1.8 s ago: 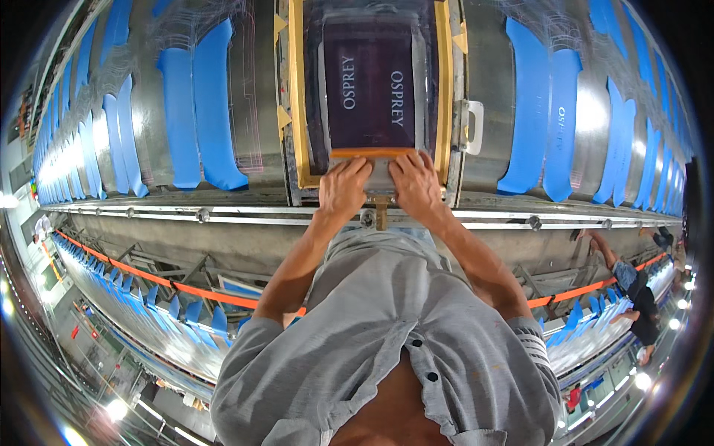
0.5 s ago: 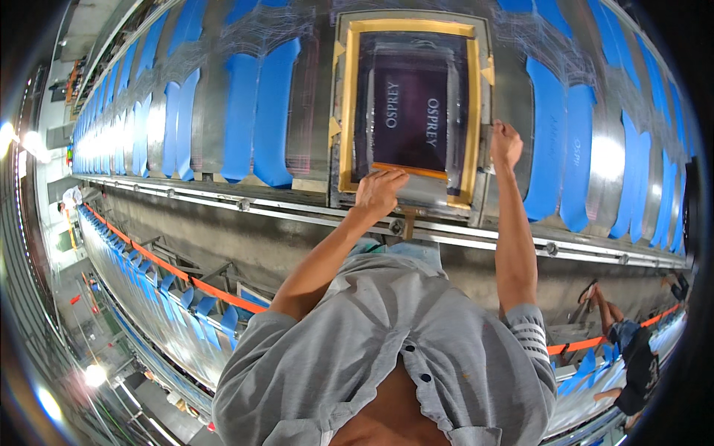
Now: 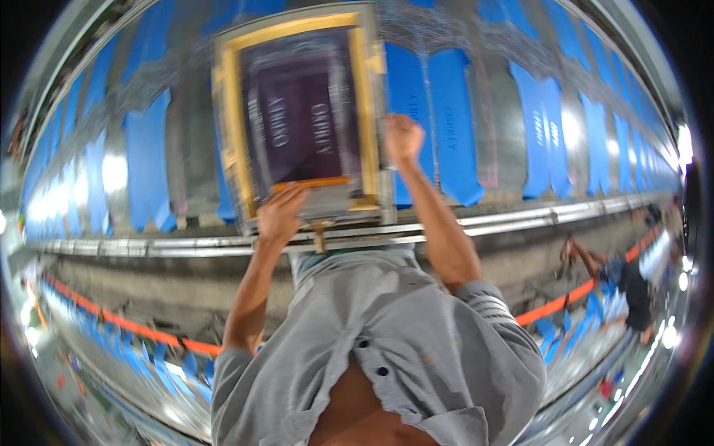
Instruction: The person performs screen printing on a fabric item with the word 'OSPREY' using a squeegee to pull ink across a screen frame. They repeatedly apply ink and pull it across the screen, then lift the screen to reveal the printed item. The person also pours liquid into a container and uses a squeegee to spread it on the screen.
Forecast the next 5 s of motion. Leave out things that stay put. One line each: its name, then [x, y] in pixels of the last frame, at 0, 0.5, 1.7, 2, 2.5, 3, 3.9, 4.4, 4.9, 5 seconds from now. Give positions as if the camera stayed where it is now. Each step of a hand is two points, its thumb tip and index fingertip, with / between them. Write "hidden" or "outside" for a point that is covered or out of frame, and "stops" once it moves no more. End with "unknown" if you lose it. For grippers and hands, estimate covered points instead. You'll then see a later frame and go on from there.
screen printing frame with yellow tape and OSPREY stencil: [301, 118] [273, 116] [272, 117] [272, 117] [272, 117] [272, 117] [289, 121] [195, 138] [187, 145] [188, 145]
metal-handled squeegee with orange blade: [314, 195] [276, 198] [278, 132] [284, 187] [281, 134] [285, 88] [289, 193] [207, 203] [180, 205] [181, 204]
left hand: [290, 207]/[304, 189] [253, 210]/[267, 193] [260, 147]/[270, 134] [264, 195]/[272, 185] [264, 145]/[273, 134] [262, 96]/[269, 93] [273, 202]/[286, 185] [192, 214]/[200, 201] [170, 210]/[179, 200] [172, 208]/[181, 198]
right hand: [392, 116]/[390, 121] [358, 114]/[359, 119] [301, 142]/[296, 133] [306, 195]/[304, 182] [305, 139]/[298, 130] [306, 92]/[307, 85] [374, 118]/[380, 127] [273, 121]/[269, 131] [248, 140]/[253, 151] [247, 138]/[254, 148]

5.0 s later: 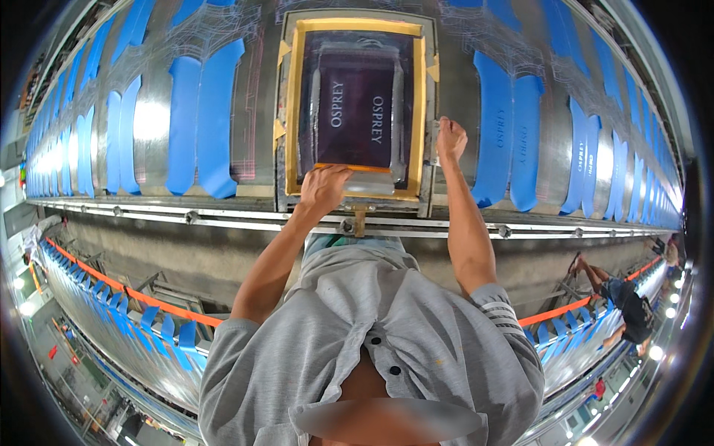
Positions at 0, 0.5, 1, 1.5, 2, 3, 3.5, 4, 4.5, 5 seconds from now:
screen printing frame with yellow tape and OSPREY stencil: [357, 107] [357, 109] [356, 105] [356, 105] [356, 105] [356, 105] [362, 105] [229, 104] [239, 110] [242, 113]
metal-handled squeegee with orange blade: [354, 180] [355, 172] [367, 54] [353, 178] [356, 105] [355, 178] [359, 176] [232, 167] [231, 173] [241, 113]
left hand: [336, 183]/[351, 172] [340, 179]/[349, 166] [346, 54]/[353, 51] [335, 184]/[348, 170] [342, 115]/[351, 103] [342, 187]/[351, 173] [344, 184]/[355, 169] [216, 174]/[226, 162] [216, 177]/[227, 168] [228, 124]/[238, 108]
right hand: [446, 119]/[443, 130] [446, 120]/[442, 127] [378, 60]/[380, 46] [373, 182]/[370, 178] [376, 112]/[375, 109] [372, 188]/[371, 178] [448, 107]/[452, 118] [302, 101]/[310, 114] [316, 110]/[321, 119] [323, 119]/[328, 129]

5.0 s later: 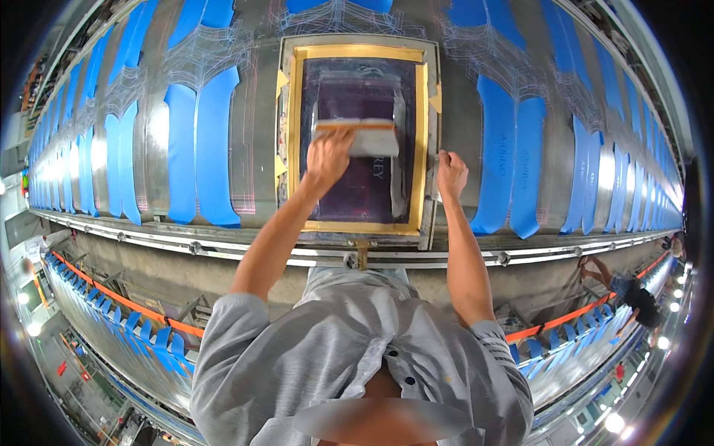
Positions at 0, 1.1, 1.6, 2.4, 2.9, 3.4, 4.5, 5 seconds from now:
screen printing frame with yellow tape and OSPREY stencil: [357, 138] [358, 138] [358, 138] [358, 138] [355, 140] [236, 140] [222, 144] [228, 143]
metal-handled squeegee with orange blade: [357, 138] [364, 144] [359, 204] [358, 200] [357, 215] [240, 214] [234, 206] [214, 211]
left hand: [339, 150]/[352, 132] [343, 144]/[346, 138] [341, 215]/[354, 199] [340, 214]/[352, 197] [338, 225]/[352, 211] [230, 226]/[235, 207] [225, 191]/[234, 193] [202, 219]/[209, 205]
right hand: [443, 150]/[444, 159] [385, 145]/[384, 142] [379, 211]/[375, 204] [378, 208]/[375, 199] [440, 145]/[442, 144] [320, 138]/[326, 154] [284, 145]/[291, 153] [286, 143]/[292, 149]

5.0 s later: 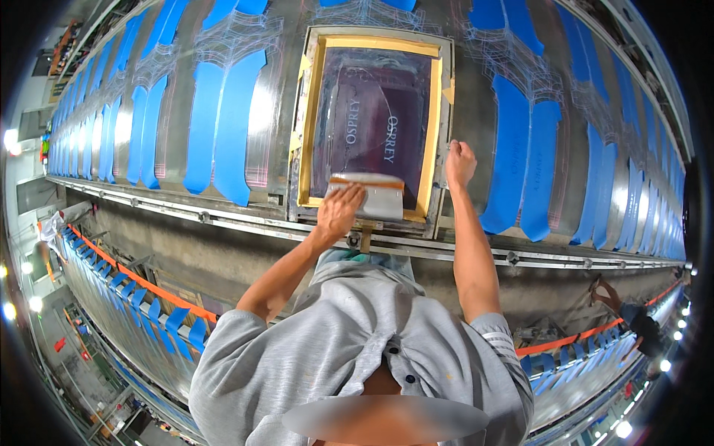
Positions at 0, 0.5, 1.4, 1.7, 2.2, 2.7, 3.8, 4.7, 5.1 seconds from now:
screen printing frame with yellow tape and OSPREY stencil: [373, 126] [373, 128] [373, 128] [373, 128] [373, 128] [373, 128] [259, 121] [270, 129] [243, 125]
metal-handled squeegee with orange blade: [367, 196] [381, 74] [382, 89] [370, 154] [382, 83] [364, 205] [241, 185] [243, 142] [255, 82]
left hand: [349, 204]/[362, 189] [362, 72]/[368, 71] [364, 88]/[374, 82] [350, 165]/[365, 154] [361, 83]/[375, 80] [347, 213]/[360, 200] [227, 190]/[238, 180] [232, 150]/[240, 139] [238, 83]/[250, 77]
right hand: [456, 141]/[454, 148] [416, 75]/[425, 60] [402, 91]/[400, 91] [389, 164]/[386, 154] [403, 87]/[400, 85] [372, 222]/[379, 208] [318, 130]/[320, 140] [325, 134]/[330, 141] [270, 85]/[281, 68]

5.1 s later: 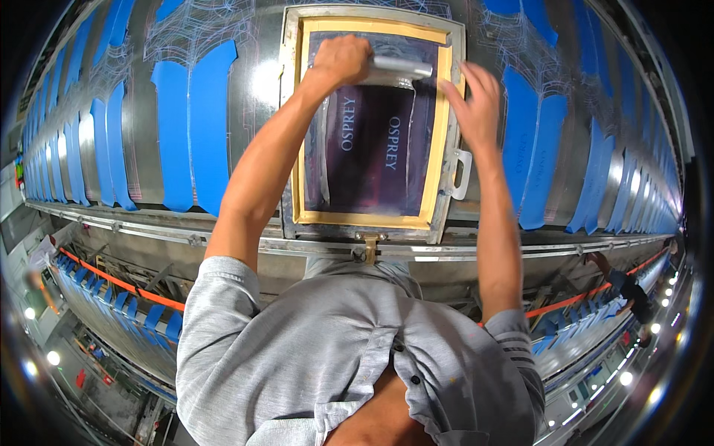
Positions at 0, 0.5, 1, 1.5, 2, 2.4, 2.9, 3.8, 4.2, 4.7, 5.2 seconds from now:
screen printing frame with yellow tape and OSPREY stencil: [371, 124] [371, 124] [371, 124] [371, 124] [371, 124] [371, 124] [341, 114] [223, 118] [219, 119] [203, 123] [203, 123]
metal-handled squeegee with orange blade: [384, 66] [366, 190] [382, 73] [369, 177] [370, 147] [366, 200] [341, 199] [217, 205] [211, 109] [210, 102] [211, 116]
left hand: [357, 62]/[371, 56] [347, 197]/[362, 183] [358, 78]/[373, 73] [349, 171]/[359, 164] [350, 157]/[368, 143] [350, 206]/[365, 194] [318, 209]/[332, 192] [207, 212]/[211, 197] [198, 116]/[207, 106] [196, 111]/[210, 95] [194, 124]/[206, 114]
right hand: [443, 86]/[455, 67] [386, 195]/[383, 188] [403, 81]/[397, 79] [393, 174]/[388, 168] [394, 157]/[390, 148] [431, 158]/[445, 144] [446, 125]/[446, 132] [301, 112]/[307, 117] [296, 120]/[304, 125] [228, 106]/[223, 96] [229, 118]/[229, 115]

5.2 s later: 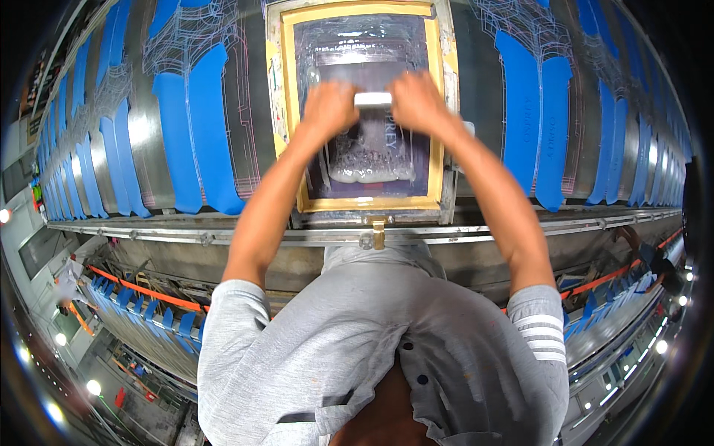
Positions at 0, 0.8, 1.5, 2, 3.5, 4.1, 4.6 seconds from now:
screen printing frame with yellow tape and OSPREY stencil: [364, 106] [364, 106] [364, 106] [355, 108] [183, 141] stops
metal-handled squeegee with orange blade: [373, 99] [371, 90] [373, 189] [366, 193] [205, 102] [212, 177] [209, 82]
left hand: [348, 107]/[361, 96] [345, 97]/[357, 87] [352, 200]/[365, 184] [337, 202]/[352, 183] [189, 114]/[201, 101] [203, 189]/[211, 171] [191, 98]/[205, 88]
right hand: [400, 103]/[395, 99] [399, 95]/[395, 91] [400, 175]/[410, 154] [464, 106]/[461, 106] [281, 116]/[295, 108] [229, 185]/[224, 175] [228, 84]/[227, 79]

